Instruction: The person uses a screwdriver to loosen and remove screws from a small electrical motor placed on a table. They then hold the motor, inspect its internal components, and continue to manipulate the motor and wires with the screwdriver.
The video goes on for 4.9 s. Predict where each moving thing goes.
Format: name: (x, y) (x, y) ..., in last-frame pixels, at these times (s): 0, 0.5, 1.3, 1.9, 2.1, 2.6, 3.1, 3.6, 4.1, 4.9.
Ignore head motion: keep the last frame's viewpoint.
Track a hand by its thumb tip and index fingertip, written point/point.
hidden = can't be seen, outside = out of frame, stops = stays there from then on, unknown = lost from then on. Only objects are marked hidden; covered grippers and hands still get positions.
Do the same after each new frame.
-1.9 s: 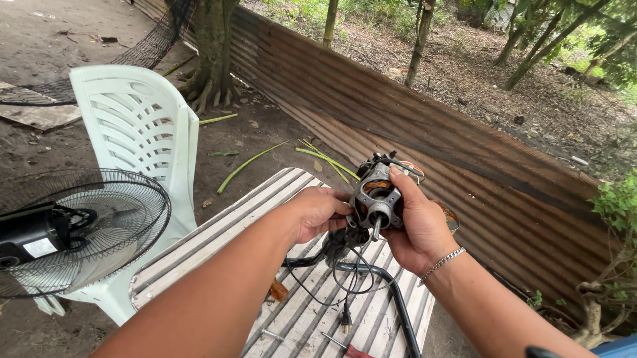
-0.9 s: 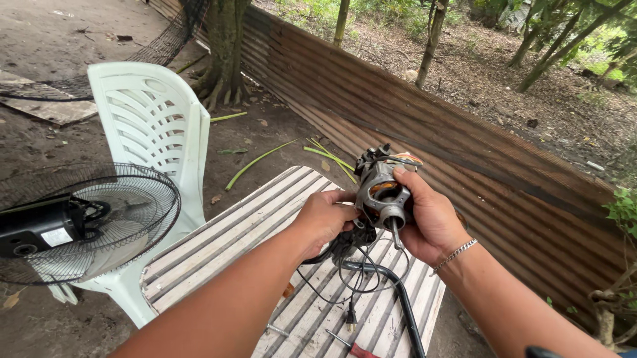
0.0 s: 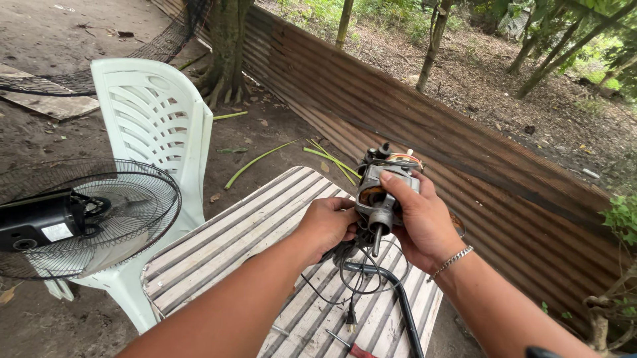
electric fan motor with copper coils: (386, 194) (384, 193) (384, 192) (385, 195) (379, 197) (393, 202) (386, 198) (374, 195) (366, 188) (367, 185)
long silver screw: (280, 330) (280, 330) (280, 330) (280, 330) (280, 330) (280, 330) (302, 317) (330, 301) (350, 267) hidden
left hand: (361, 209)/(363, 214) (341, 196)/(343, 203) (412, 148)/(342, 145) (417, 156)/(370, 152) (403, 154)/(356, 154) (417, 166)/(351, 153) (409, 157)/(356, 157) (402, 160)/(386, 182) (386, 151)/(375, 177) (386, 148)/(378, 171)
right hand: (390, 176)/(393, 169) (399, 173)/(383, 178) (392, 167)/(378, 154) (399, 176)/(379, 155) (417, 185)/(397, 167) (292, 330)/(298, 321) (294, 325)/(297, 324) (343, 283)/(337, 294) (342, 274)/(337, 260) (355, 249)/(354, 243)

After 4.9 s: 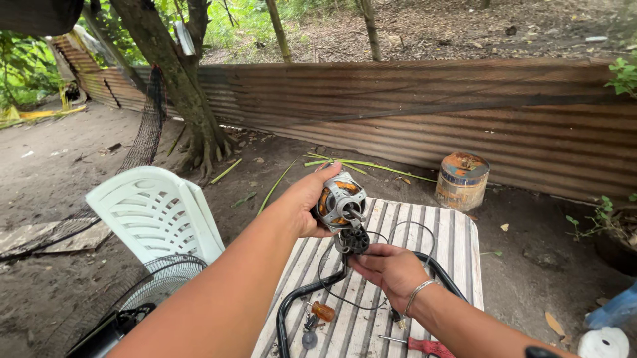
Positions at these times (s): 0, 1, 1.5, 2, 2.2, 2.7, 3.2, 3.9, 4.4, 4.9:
right hand: (364, 257)/(361, 252) (362, 256)/(360, 248) (370, 254)/(370, 246) (372, 253)/(371, 249) (371, 250)/(367, 249) (372, 252)/(371, 249) (373, 254)/(368, 253) (378, 261)/(373, 254) (379, 265)/(374, 263) (384, 271)/(379, 272)

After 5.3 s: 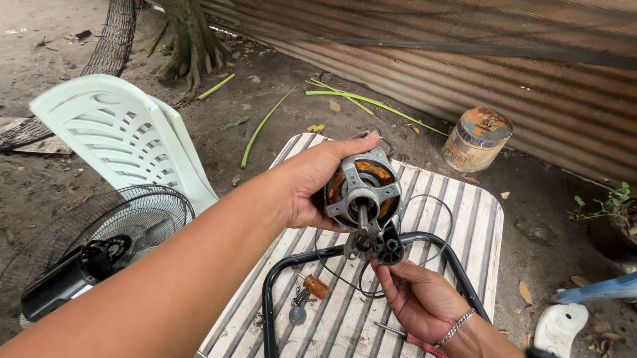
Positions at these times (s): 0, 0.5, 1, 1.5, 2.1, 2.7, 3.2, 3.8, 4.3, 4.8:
electric fan motor with copper coils: (363, 192) (365, 192) (366, 190) (367, 184) (362, 185) (365, 182) (366, 191) (385, 197) (387, 195) (372, 189)
left hand: (375, 135)/(380, 170) (379, 135)/(382, 170) (383, 135)/(383, 166) (381, 132)/(383, 169) (373, 134)/(374, 166) (373, 129)/(383, 167) (376, 140)/(365, 165) (408, 146)/(344, 136) (417, 149)/(349, 135) (383, 138)/(376, 153)
right hand: (393, 260)/(382, 258) (398, 257)/(386, 255) (408, 242)/(395, 248) (394, 234)/(384, 238) (388, 233)/(386, 239) (399, 231)/(390, 238) (395, 233)/(388, 241) (391, 236)/(393, 246) (394, 232)/(390, 247) (398, 234)/(384, 235)

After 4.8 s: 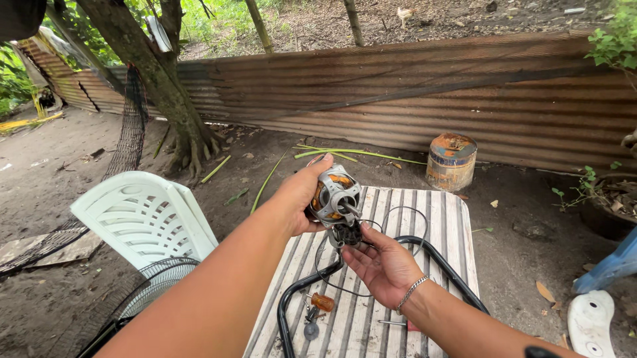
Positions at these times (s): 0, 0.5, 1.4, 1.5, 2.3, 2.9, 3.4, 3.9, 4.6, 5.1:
electric fan motor with copper coils: (334, 195) (334, 197) (332, 196) (332, 195) (334, 197) (331, 197) (326, 193) (327, 195) (322, 196) (321, 196)
red-handled screwdriver: (411, 325) (411, 325) (376, 288) (373, 281) (361, 263) (356, 272) (372, 266) (362, 267) (359, 269) (370, 261)
left hand: (329, 156)/(332, 170) (330, 157)/(338, 180) (329, 157)/(335, 175) (328, 157)/(335, 176) (329, 157)/(335, 175) (327, 157)/(335, 179) (322, 156)/(335, 184) (321, 158)/(336, 185) (316, 159)/(334, 187) (316, 159)/(332, 189)
right hand: (366, 226)/(358, 232) (385, 252)/(380, 263) (373, 300)/(371, 297) (371, 293)/(367, 286) (359, 276)/(357, 267) (359, 280)/(352, 274) (383, 256)/(367, 263) (362, 259)/(351, 273) (366, 262)/(359, 281) (378, 261)/(374, 268)

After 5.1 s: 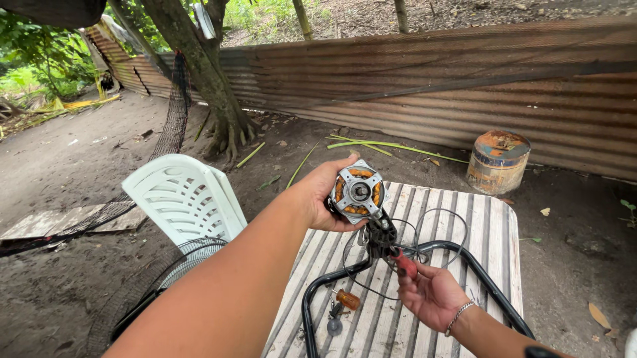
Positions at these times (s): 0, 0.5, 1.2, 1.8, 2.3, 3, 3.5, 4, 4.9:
electric fan motor with copper coils: (357, 191) (358, 190) (360, 191) (358, 191) (362, 191) (369, 190) (374, 189) (379, 194) (368, 169)
red-handled screwdriver: (404, 264) (397, 257) (396, 260) (396, 260) (397, 263) (393, 262) (392, 268) (394, 268) (390, 263)
left hand: (355, 153)/(370, 185) (356, 151)/(371, 183) (357, 152)/(372, 183) (356, 152)/(371, 181) (361, 152)/(375, 181) (364, 148)/(341, 164) (383, 148)/(345, 154) (390, 155)/(359, 155) (376, 128)/(344, 149)
right hand: (412, 263)/(407, 270) (398, 246)/(394, 256) (400, 253)/(398, 262) (405, 252)/(398, 263) (404, 260)/(390, 271) (405, 262)/(393, 267) (398, 257)/(392, 280) (399, 257)/(395, 280) (398, 258)/(391, 278)

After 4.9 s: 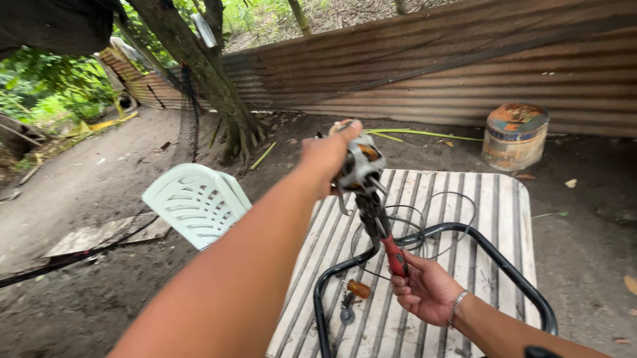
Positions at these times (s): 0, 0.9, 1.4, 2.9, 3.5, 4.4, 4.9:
electric fan motor with copper coils: (359, 163) (345, 142) (341, 140) (342, 138) (344, 135) stops
red-handled screwdriver: (393, 253) (387, 231) (387, 229) (377, 224) (376, 222) (381, 224) (385, 225)
left hand: (360, 122)/(336, 145) (346, 107)/(336, 126) (338, 106)/(340, 125) (339, 105)/(340, 125) (339, 101)/(340, 119) (340, 105)/(343, 124) (343, 106)/(345, 126)
right hand: (401, 247)/(395, 267) (401, 225)/(393, 245) (396, 222)/(381, 241) (384, 222)/(376, 233) (390, 226)/(381, 234) (386, 216)/(379, 234) (400, 223)/(390, 234)

